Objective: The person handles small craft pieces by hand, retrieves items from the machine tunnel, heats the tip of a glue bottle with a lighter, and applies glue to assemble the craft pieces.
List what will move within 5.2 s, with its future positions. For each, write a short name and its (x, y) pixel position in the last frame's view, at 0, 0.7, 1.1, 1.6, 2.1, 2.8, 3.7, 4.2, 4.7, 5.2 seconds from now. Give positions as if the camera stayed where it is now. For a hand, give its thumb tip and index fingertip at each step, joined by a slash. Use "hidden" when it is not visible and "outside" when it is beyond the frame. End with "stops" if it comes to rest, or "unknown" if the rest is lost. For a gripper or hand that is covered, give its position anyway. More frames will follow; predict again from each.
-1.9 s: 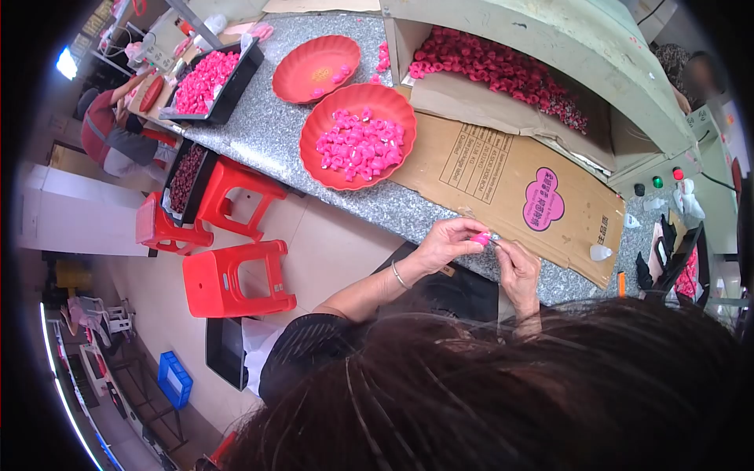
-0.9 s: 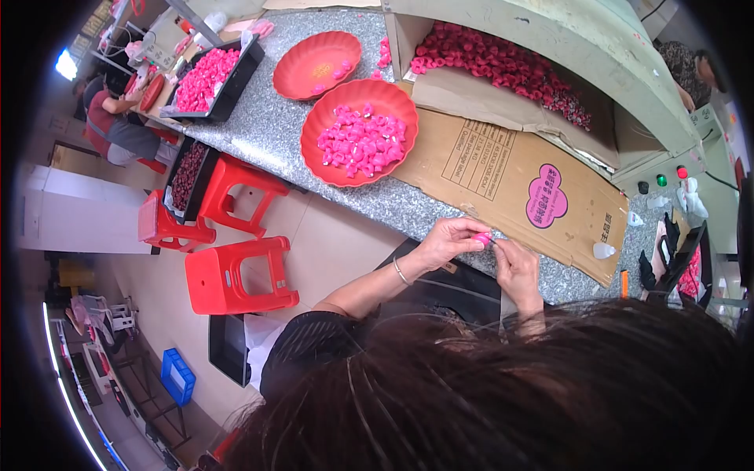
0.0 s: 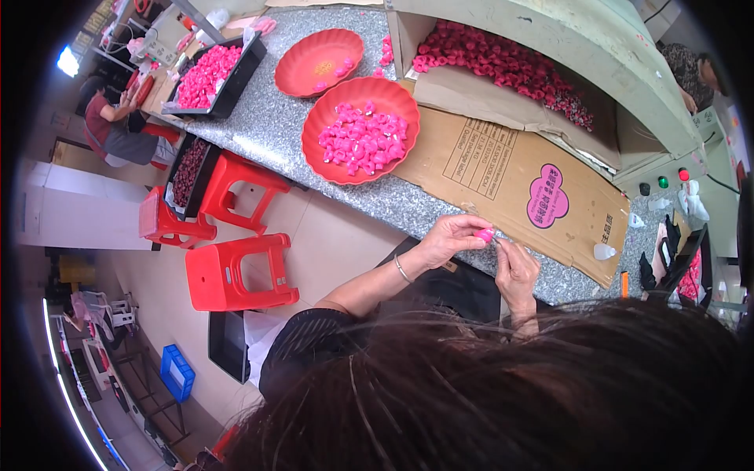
right hand: (500, 246)/(501, 241) (495, 251)/(493, 251) (498, 252)/(497, 248) (501, 258)/(500, 250) (501, 243)/(498, 230) (499, 246)/(499, 241) (503, 247)/(502, 235) (497, 245)/(498, 233) (543, 283)/(542, 271) (621, 303)/(629, 299)

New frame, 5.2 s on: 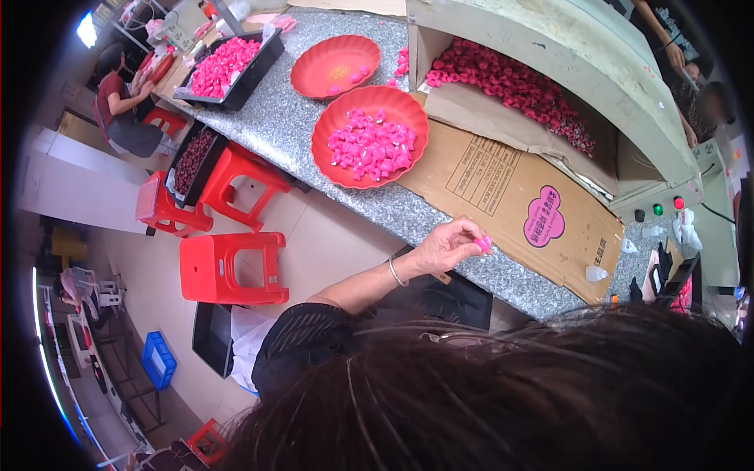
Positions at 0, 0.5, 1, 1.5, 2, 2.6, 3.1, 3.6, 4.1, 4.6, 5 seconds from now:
right hand: (610, 324)/(617, 320) (509, 288)/(520, 274) (481, 256)/(488, 238) (484, 254)/(488, 240) stops

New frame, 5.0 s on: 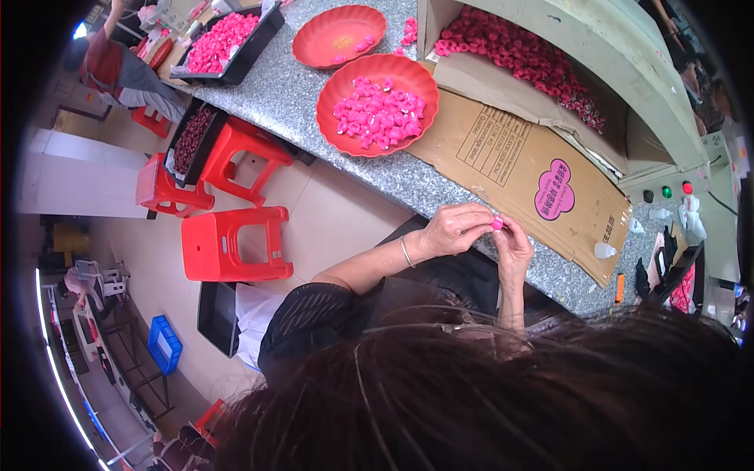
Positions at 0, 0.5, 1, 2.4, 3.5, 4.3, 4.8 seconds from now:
small pink craft piece: (497, 223) (498, 217) (498, 220) (517, 171) stops
left hand: (489, 228)/(493, 220) (486, 222)/(492, 217) (488, 224)/(493, 217) (440, 159)/(470, 126) (363, 137)/(390, 86) (328, 469)/outside (338, 337)/(387, 362)

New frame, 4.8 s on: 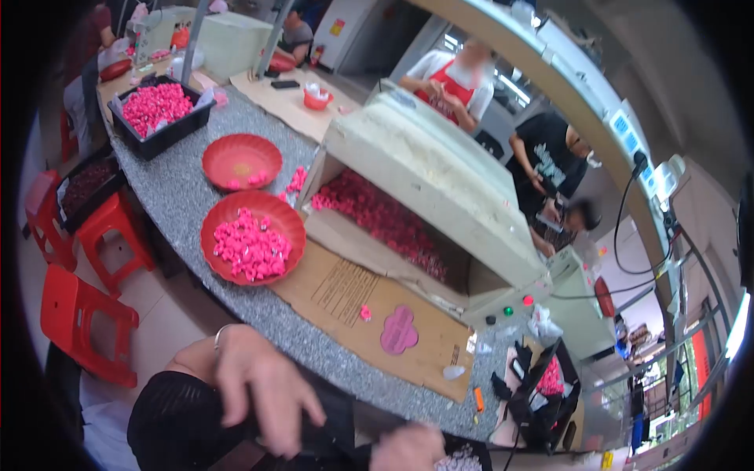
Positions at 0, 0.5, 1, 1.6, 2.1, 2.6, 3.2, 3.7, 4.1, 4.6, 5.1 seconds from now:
small pink craft piece: (365, 313) (365, 313) (368, 330) (369, 339) (371, 340) (375, 344) (377, 351) stops
left hand: (223, 418)/(273, 448) (328, 334)/(331, 327) (364, 332)/(377, 321) (367, 342)/(376, 333) (371, 343)/(378, 332) (372, 349)/(373, 338) (372, 352)/(375, 342) (371, 352)/(377, 345) (364, 351)/(374, 346) stops
right hand: (376, 409)/(381, 399) (359, 323)/(378, 308) (374, 331)/(372, 327) (377, 340)/(377, 336) (378, 343)/(380, 334) (376, 354)/(383, 336) (375, 359)/(383, 344) (376, 360)/(382, 347) stops

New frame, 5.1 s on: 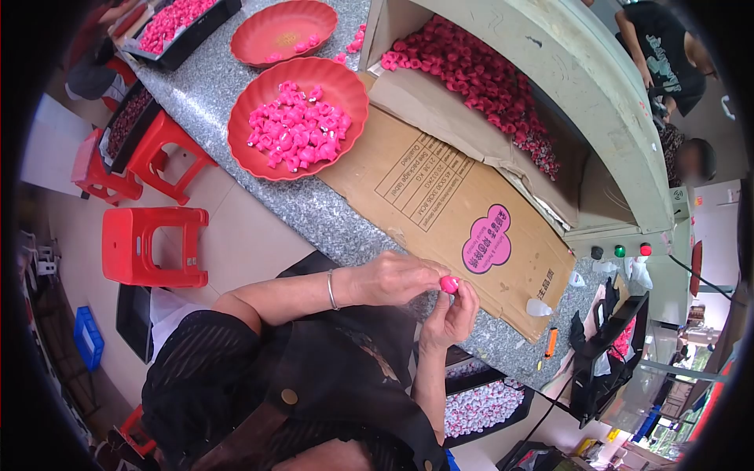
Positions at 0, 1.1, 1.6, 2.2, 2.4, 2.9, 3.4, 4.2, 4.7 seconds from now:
small pink craft piece: (449, 285) (446, 282) (442, 280) (441, 279) (440, 280) (436, 279) stops
right hand: (444, 290)/(458, 282) (434, 286)/(452, 277) (436, 284)/(449, 274) (435, 281)/(447, 273) (434, 283)/(447, 276) (432, 282)/(444, 273) stops

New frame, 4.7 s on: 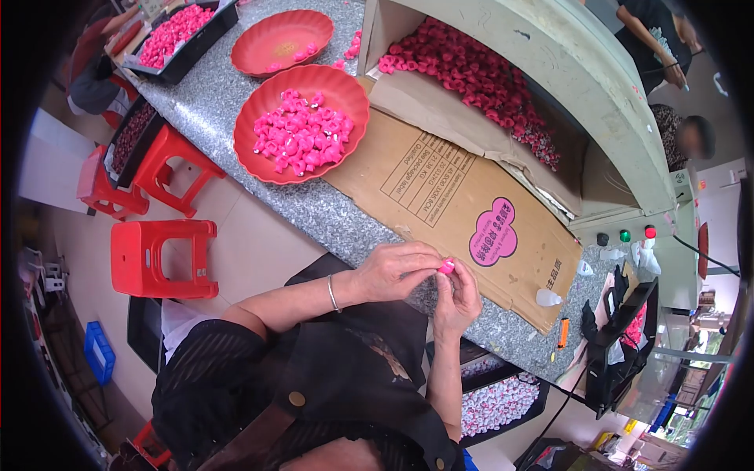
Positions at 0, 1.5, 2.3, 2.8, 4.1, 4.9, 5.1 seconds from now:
left hand: (431, 271)/(442, 265) (313, 77)/(319, 68) (323, 79)/(323, 70) (316, 99)/(320, 89) (313, 108)/(318, 99) (310, 122)/(311, 111) (317, 158)/(309, 151)
right hand: (439, 275)/(453, 261) (501, 335)/(514, 334) (506, 335)/(516, 333) (503, 332)/(513, 327) stops

